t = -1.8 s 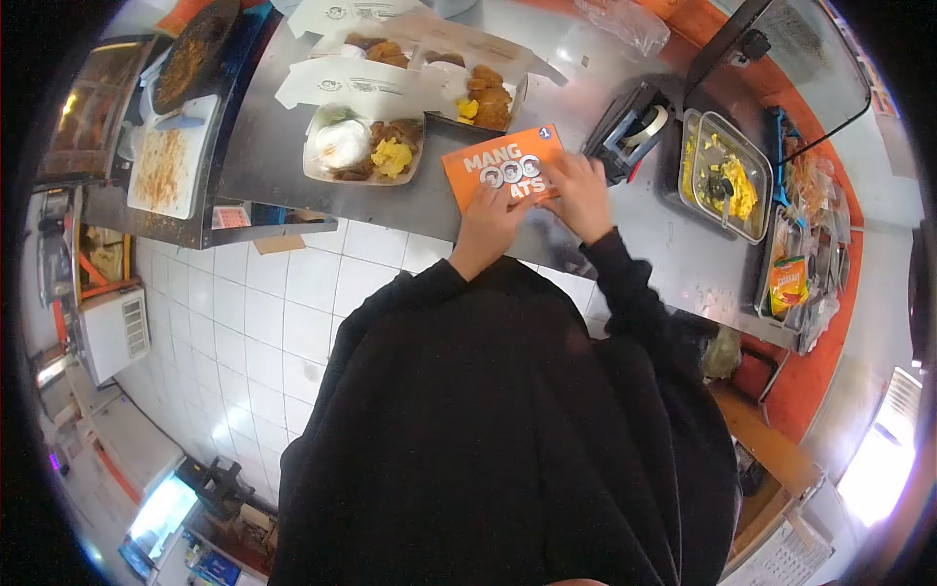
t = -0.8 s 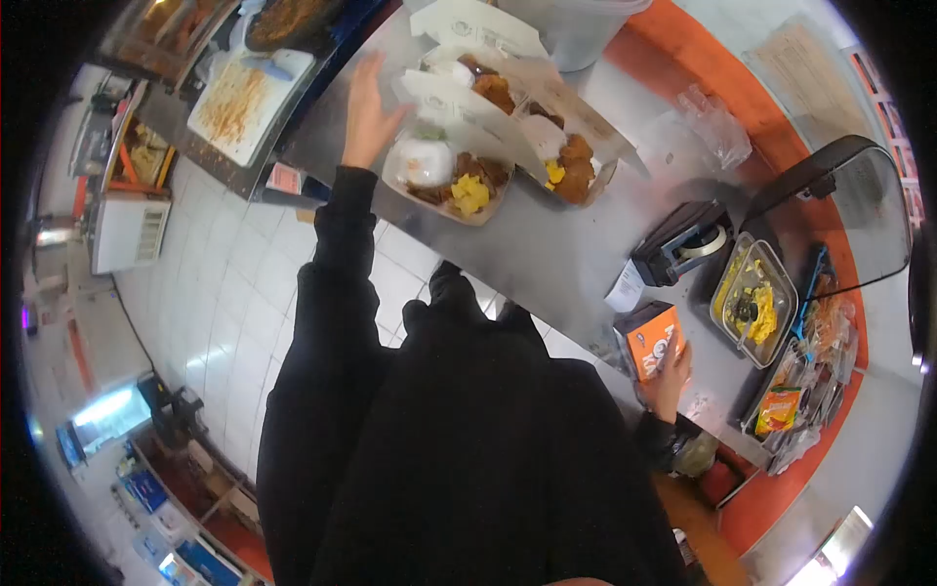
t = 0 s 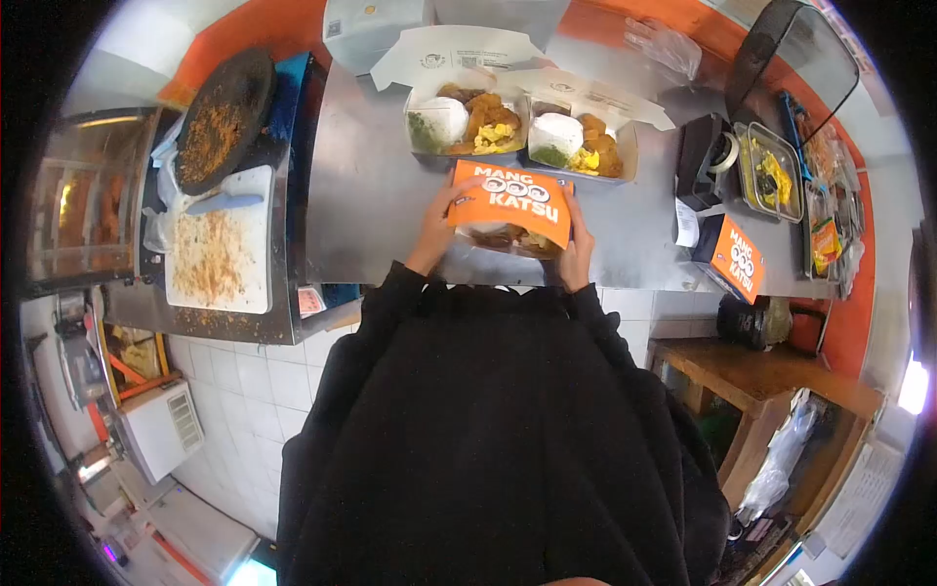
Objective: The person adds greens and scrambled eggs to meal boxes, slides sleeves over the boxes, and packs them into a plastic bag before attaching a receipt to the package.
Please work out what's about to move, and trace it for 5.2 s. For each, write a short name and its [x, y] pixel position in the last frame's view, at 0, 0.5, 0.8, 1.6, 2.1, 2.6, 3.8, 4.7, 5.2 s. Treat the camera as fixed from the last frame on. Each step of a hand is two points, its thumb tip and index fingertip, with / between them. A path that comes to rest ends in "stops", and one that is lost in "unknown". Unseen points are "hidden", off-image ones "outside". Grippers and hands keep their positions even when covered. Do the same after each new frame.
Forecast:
orange Mang Katsu meal box: [509, 209] [506, 210] [508, 206] [510, 194] [538, 200] [538, 200] [557, 234] [747, 269] [747, 269]
orange Mang Katsu meal box: [466, 122] [466, 122] [466, 122] [466, 122] [466, 122] [466, 122] [466, 122] [422, 215] [481, 221]
left hand: [476, 209]/[481, 182] [478, 226]/[477, 191] [472, 237]/[482, 210] [488, 235]/[501, 219] [537, 239]/[538, 230] [532, 243]/[539, 233] [397, 137]/[377, 126] [371, 227]/[356, 222] [429, 228]/[432, 204]
right hand: [567, 221]/[568, 189] [559, 227]/[562, 187] [545, 250]/[540, 216] [556, 238]/[556, 206] [719, 183]/[712, 186] [698, 216]/[703, 212] [567, 264]/[542, 193] [596, 207]/[609, 151] [529, 245]/[520, 233]

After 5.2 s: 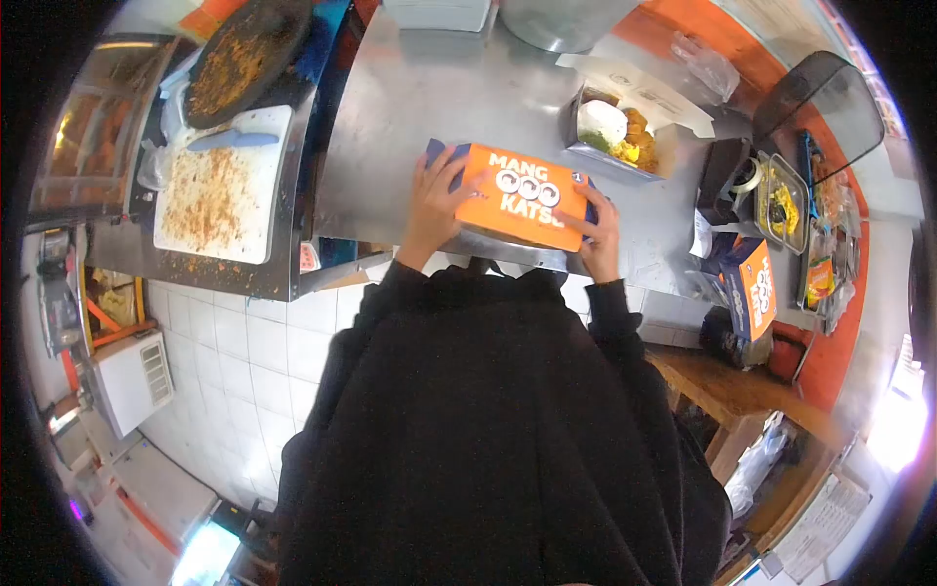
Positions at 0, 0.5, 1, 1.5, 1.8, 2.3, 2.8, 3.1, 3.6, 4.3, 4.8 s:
orange Mang Katsu meal box: [521, 196] [531, 202] [532, 204] [537, 204] [530, 201] [540, 170] [536, 163] [531, 156] [530, 150] [518, 132] [465, 79]
left hand: [469, 194]/[480, 169] [486, 173]/[486, 158] [480, 183]/[500, 155] [509, 201]/[498, 164] [493, 233]/[501, 190] [524, 216]/[539, 205] [523, 204]/[533, 193] [519, 198]/[530, 188] [528, 191]/[525, 187] [521, 168]/[525, 160] [616, 87]/[621, 36]
right hand: [564, 229]/[559, 215] [597, 187]/[582, 168] [598, 203]/[584, 178] [591, 222]/[586, 178] [570, 246]/[566, 199] [596, 208]/[595, 185] [747, 205]/[741, 203] [728, 217]/[720, 215] [689, 205]/[681, 207] [572, 185]/[593, 159] [657, 192]/[669, 187]

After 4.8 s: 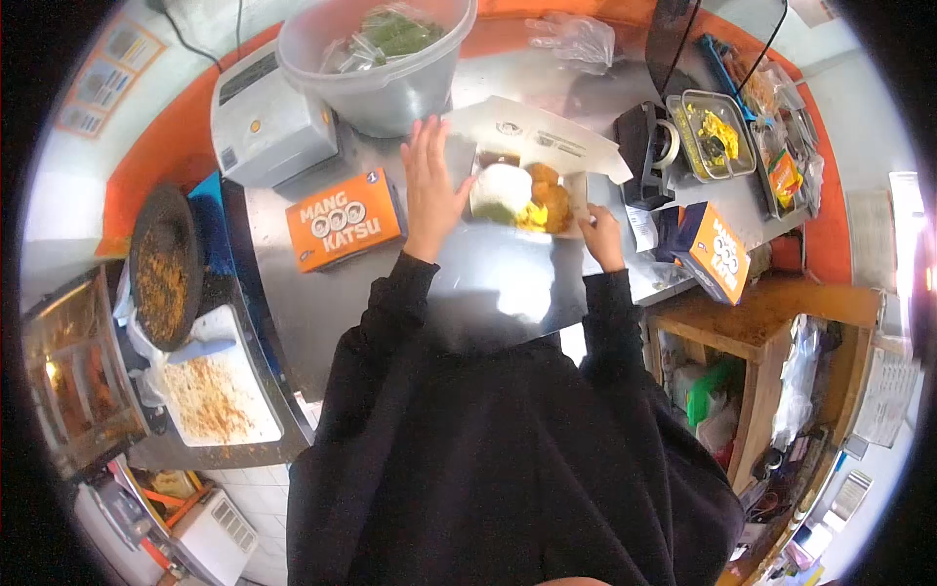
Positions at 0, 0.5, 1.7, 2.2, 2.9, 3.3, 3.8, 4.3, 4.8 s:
orange Mang Katsu meal box: [524, 195] [545, 223] [541, 218] [538, 215] [513, 202] [491, 186] [493, 185] [491, 188] [500, 208]
left hand: [473, 172]/[445, 122] [507, 221]/[530, 208] [504, 228]/[526, 209] [492, 228]/[517, 211] [501, 242]/[515, 227] [480, 226]/[494, 212] [489, 225]/[496, 213] [485, 230]/[493, 218] [466, 226]/[467, 185]
right hand: [575, 220]/[586, 206] [591, 233]/[581, 212] [578, 254]/[574, 224] [530, 249]/[534, 217] [546, 233]/[548, 201] [663, 178]/[672, 180] [628, 197]/[621, 198] [530, 226]/[532, 210] [553, 222]/[568, 198]

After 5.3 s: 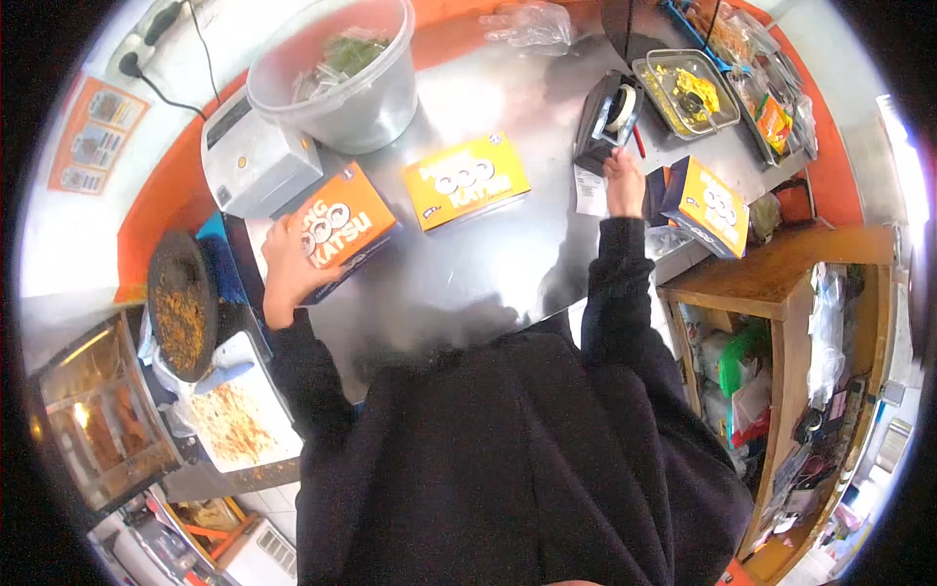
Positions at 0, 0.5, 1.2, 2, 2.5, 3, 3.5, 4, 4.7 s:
orange Mang Katsu meal box: [657, 196] [657, 196] hidden hidden hidden hidden [652, 229] hidden hidden
orange Mang Katsu meal box: [709, 207] [709, 207] [709, 207] [714, 209] [711, 208] [705, 211] [694, 217] [660, 197] [534, 190]
orange Mang Katsu meal box: [334, 227] [463, 164] [466, 161] [466, 161] [466, 161] [466, 161] [472, 182] [522, 231] [479, 248]
orange Mang Katsu meal box: [466, 180] [466, 180] [466, 180] [466, 180] [466, 180] [466, 180] [490, 215] [480, 283] hidden
white paper receipt: [590, 190] [590, 190] [702, 196] [708, 184] [711, 184] [710, 201] [693, 209] [667, 212] [529, 170]
left hand: [336, 268]/[312, 201] [475, 201]/[457, 143] [705, 202]/[698, 194] [706, 214]/[718, 190] [711, 217]/[722, 193] [648, 155]/[645, 114] [463, 185]/[442, 155] [522, 238]/[499, 221] [474, 255]/[470, 253]
right hand: [624, 150]/[614, 151] [605, 185]/[609, 190] [781, 230]/[778, 223] [739, 209]/[710, 171] [718, 201]/[707, 168] [730, 209]/[701, 177] [712, 223]/[693, 203] [678, 230]/[673, 226] [552, 190]/[537, 184]

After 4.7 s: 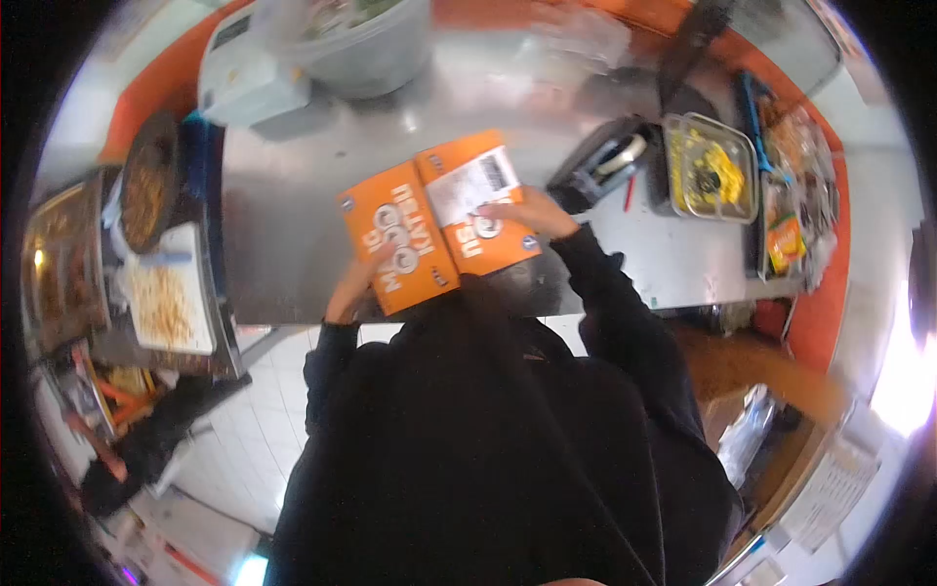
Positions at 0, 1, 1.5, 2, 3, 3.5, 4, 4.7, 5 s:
orange Mang Katsu meal box: hidden hidden hidden [475, 260] [519, 231] stops
orange Mang Katsu meal box: [477, 202] [482, 238] [488, 237] [512, 243] [557, 216] stops
orange Mang Katsu meal box: [398, 239] [398, 242] [402, 208] [478, 184] [519, 162] stops
white paper receipt: [471, 185] [484, 217] [496, 226] [524, 235] [580, 213] stops
clear plastic bag: hidden hidden hidden hidden [669, 258] [665, 264] [660, 268] [643, 343] [631, 344]
left hand: [389, 244]/[394, 238] [354, 197]/[396, 204] [396, 151]/[435, 174] [483, 146]/[490, 171] [649, 291]/[653, 282] [646, 277]/[643, 275] [635, 272]/[641, 265] [611, 302]/[614, 286] [606, 305]/[609, 299]
right hand: [486, 213]/[482, 198] [512, 228]/[509, 217] [520, 249]/[520, 226] [524, 258]/[519, 247] [713, 275]/[706, 276] [634, 283]/[641, 278] [647, 277]/[645, 277] [616, 366]/[617, 367] [647, 350]/[673, 357]

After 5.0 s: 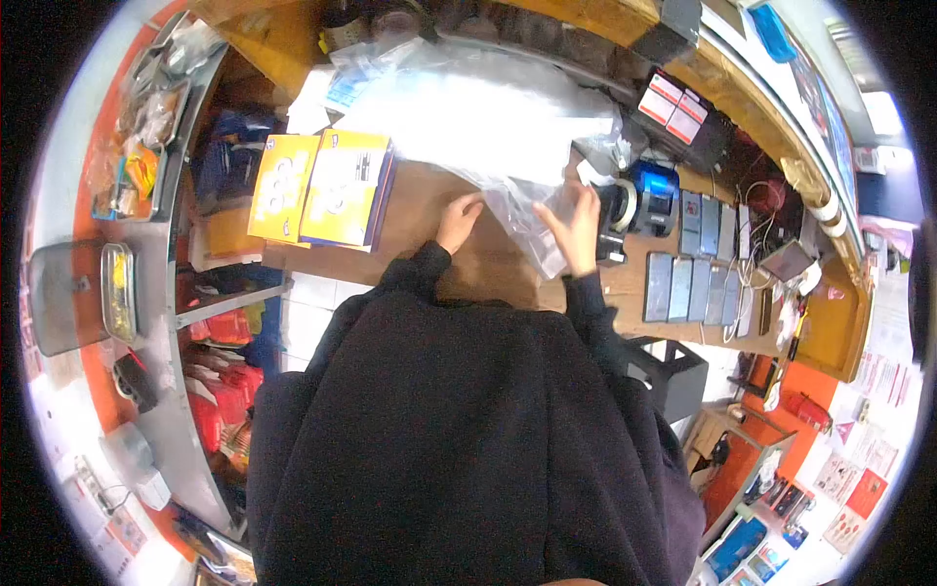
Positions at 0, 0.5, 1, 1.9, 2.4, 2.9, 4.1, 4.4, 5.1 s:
clear plastic bag: [527, 217] [506, 224] [637, 322] [640, 414] [612, 432] [604, 417] [593, 379] [580, 387] [575, 399]
left hand: [481, 207]/[483, 199] [466, 208]/[486, 211] [497, 257]/[535, 219] [611, 429]/[607, 429] [617, 430]/[611, 431] [609, 415]/[608, 408] [590, 372]/[593, 363] [574, 375]/[569, 374] [603, 389]/[602, 383]
right hand: [541, 207]/[581, 184] [490, 286]/[501, 287] [693, 365]/[689, 346] [645, 426]/[639, 423] [613, 432]/[613, 428] [610, 424]/[612, 421] [606, 395]/[610, 391] [611, 398]/[614, 394] [577, 403]/[592, 387]

